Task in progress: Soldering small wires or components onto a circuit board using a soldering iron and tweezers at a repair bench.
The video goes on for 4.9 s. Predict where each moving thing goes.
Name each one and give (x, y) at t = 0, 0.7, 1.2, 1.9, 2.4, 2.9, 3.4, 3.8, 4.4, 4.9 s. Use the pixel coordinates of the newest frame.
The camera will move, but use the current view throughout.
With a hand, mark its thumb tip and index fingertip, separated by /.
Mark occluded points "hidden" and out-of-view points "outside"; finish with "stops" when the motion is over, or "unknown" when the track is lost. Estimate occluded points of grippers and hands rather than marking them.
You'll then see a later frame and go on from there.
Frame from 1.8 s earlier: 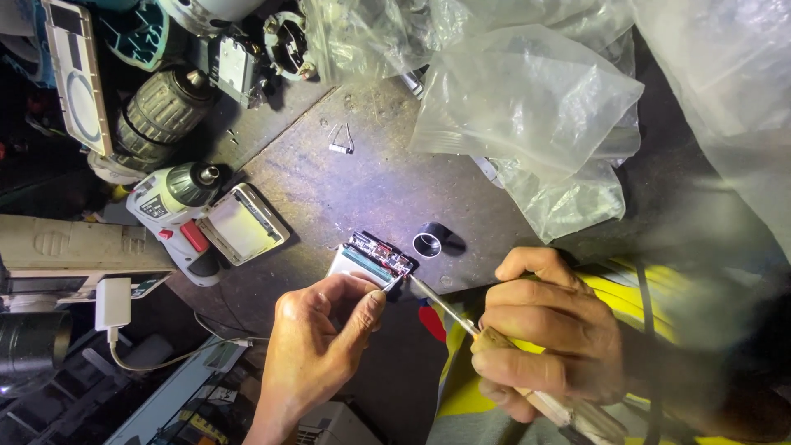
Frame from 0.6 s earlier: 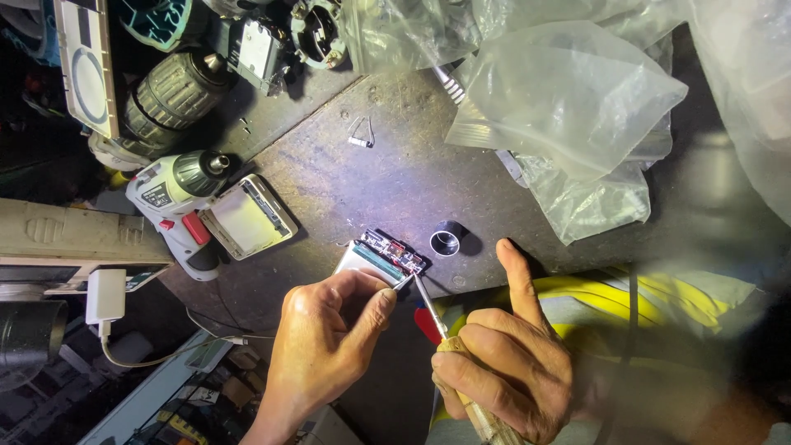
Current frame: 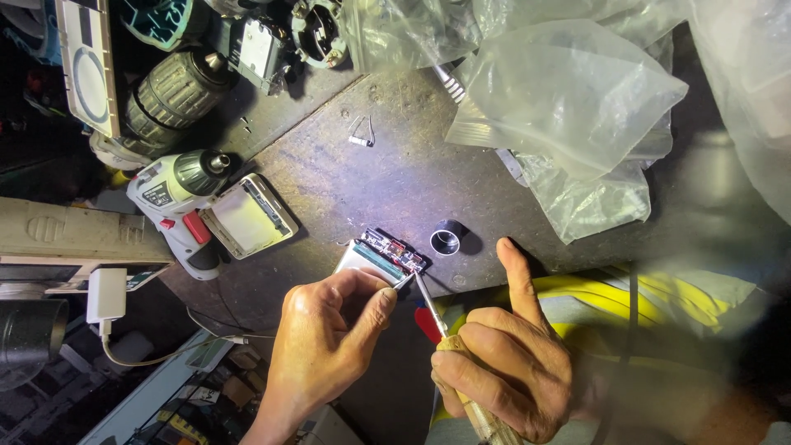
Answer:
soldering iron with worn yellowish handle: (457, 357) (455, 356) (455, 356) (455, 355) (458, 357) (489, 362) (450, 315) (447, 313) (440, 312) (456, 307)
metal tweezers: (398, 286) (399, 285) (399, 285) (400, 284) (401, 283) (402, 284) (400, 286) (399, 288) (384, 321) (302, 336)
left hand: (392, 292)/(391, 307) (391, 293)/(390, 306) (389, 293)/(388, 307) (389, 295)/(388, 308) (390, 295)/(389, 308) (391, 295)/(389, 314) (390, 295)/(397, 315) (386, 299)/(389, 320) (394, 320)/(396, 327) (320, 335)/(306, 313)
right hand: (446, 366)/(439, 358) (445, 373)/(438, 356) (449, 374)/(438, 360) (449, 368)/(437, 358) (450, 371)/(440, 359) (474, 375)/(473, 378) (434, 321)/(425, 323) (434, 311)/(424, 325) (427, 301)/(417, 320) (453, 284)/(436, 314)

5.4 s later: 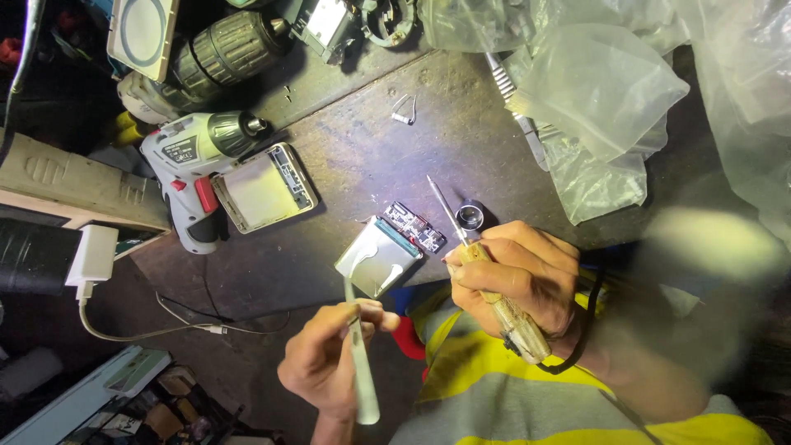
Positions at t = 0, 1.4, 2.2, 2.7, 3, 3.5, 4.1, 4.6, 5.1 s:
soldering iron with worn yellowish handle: (477, 263) (476, 260) (476, 257) (476, 257) (476, 257) (476, 258) (519, 278) (528, 329) (521, 337)
metal tweezers: (358, 350) (387, 322) (386, 319) (383, 317) (381, 315) (382, 318) (378, 314) (382, 302) (379, 299)
left hand: (366, 321)/(354, 306) (408, 309)/(410, 291) (405, 306)/(407, 288) (404, 306)/(404, 289) (403, 305)/(404, 287) (403, 305)/(404, 289) (393, 302)/(391, 292) (401, 290)/(401, 278) (396, 286)/(395, 280)
right hand: (467, 250)/(464, 267) (463, 250)/(461, 266) (460, 252)/(462, 261) (462, 255)/(461, 261) (460, 252)/(462, 261) (460, 252)/(460, 260) (514, 336)/(507, 293) (510, 350)/(518, 319) (492, 350)/(498, 320)

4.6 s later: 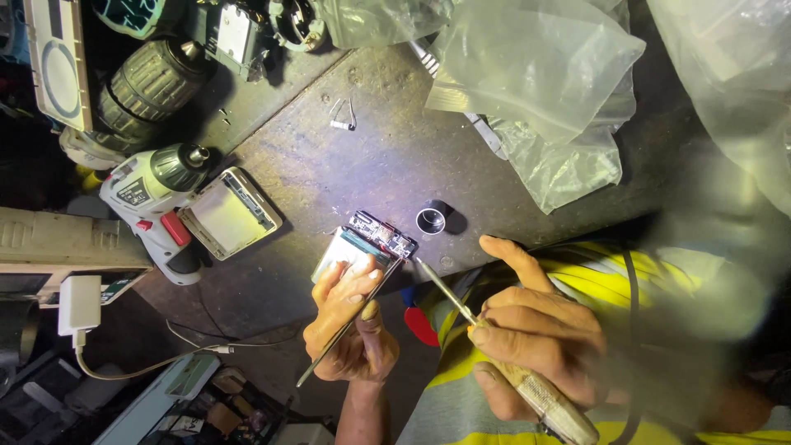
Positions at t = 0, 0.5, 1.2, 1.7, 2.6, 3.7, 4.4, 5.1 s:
soldering iron with worn yellowish handle: (492, 344) (484, 353) (473, 353) (464, 346) (450, 339) (442, 340) (482, 344) (481, 337)
right hand: (477, 366)/(477, 336) (457, 368)/(455, 339) (468, 364)/(471, 336) (468, 353)/(470, 328) (432, 352)/(435, 328) (426, 358)/(427, 330) (469, 369)/(466, 327) (475, 359)/(473, 331)

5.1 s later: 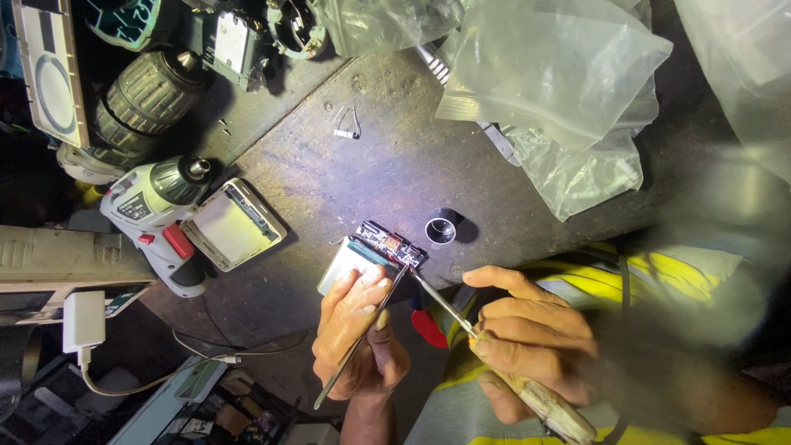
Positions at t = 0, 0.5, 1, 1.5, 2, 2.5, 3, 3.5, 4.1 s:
soldering iron with worn yellowish handle: (489, 354) (488, 345) (481, 343) (477, 344) stops
metal tweezers: (360, 339) (360, 338) (360, 339) (361, 341) (361, 340) (365, 342) (369, 343) (380, 348) (408, 352)
left hand: (374, 316)/(370, 313) (374, 317)/(372, 310) (376, 317)/(372, 314) (376, 319)/(373, 315) (376, 320)/(373, 314) (379, 321)/(375, 316) (384, 321)/(377, 318) (392, 327)/(385, 321) (424, 365)/(406, 325)
right hand: (484, 376)/(482, 348) (483, 364)/(476, 338) (474, 366)/(472, 334) (468, 365)/(467, 337) (467, 368)/(467, 337) (464, 368)/(466, 339) stops

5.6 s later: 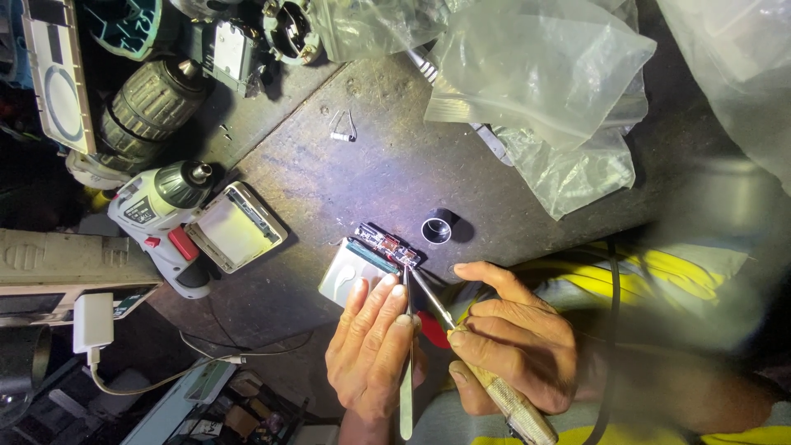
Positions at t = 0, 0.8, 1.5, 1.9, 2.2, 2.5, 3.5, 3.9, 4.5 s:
soldering iron with worn yellowish handle: (466, 345) (465, 347) (479, 359) (515, 324) (481, 294) (480, 291) (482, 294) (482, 305) (480, 306)
metal tweezers: (408, 351) (404, 352) (405, 351) (401, 351) (404, 352) (407, 352) (363, 359) (394, 362) (385, 353)
left hand: (422, 361)/(407, 323) (414, 331)/(404, 321) (412, 334)/(406, 323) (412, 334)/(405, 319) (415, 341)/(406, 322) (420, 332)/(409, 322) (380, 349)/(366, 339) (412, 343)/(390, 342) (406, 331)/(386, 325)
right hand: (453, 365)/(456, 337) (456, 359)/(454, 337) (465, 367)/(461, 353) (499, 362)/(500, 340) (470, 310)/(460, 308) (469, 305)/(458, 303) (472, 304)/(463, 306) (471, 329)/(464, 325) (468, 320)/(459, 324)

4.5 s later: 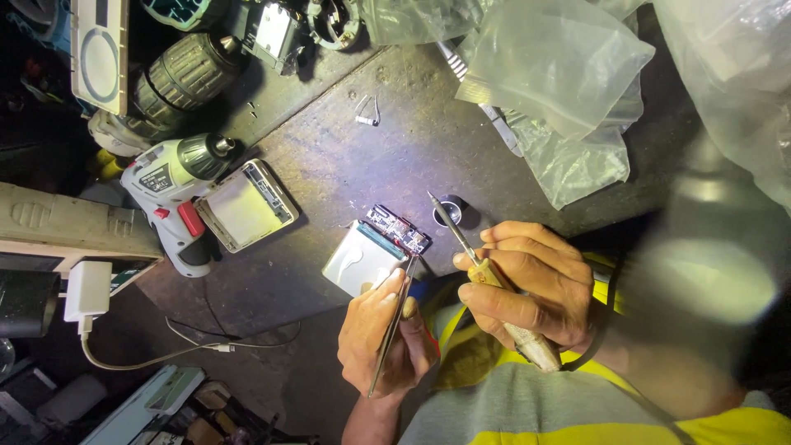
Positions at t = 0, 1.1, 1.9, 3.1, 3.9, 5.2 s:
soldering iron with worn yellowish handle: (487, 278) (483, 290) (440, 284) (474, 287) (471, 265) (505, 315)
metal tweezers: (391, 326) (375, 305) (357, 314) (366, 308) (259, 278) (274, 275)
left hand: (411, 307)/(393, 299) (378, 311)/(380, 301) (372, 312)/(366, 299) (374, 314)/(374, 302) (269, 274)/(238, 270) (458, 319)/(466, 325)
right hand: (473, 294)/(468, 292) (447, 321)/(478, 305) (434, 307)/(420, 294) (445, 299)/(446, 280) (442, 277)/(456, 277) (467, 330)/(503, 334)

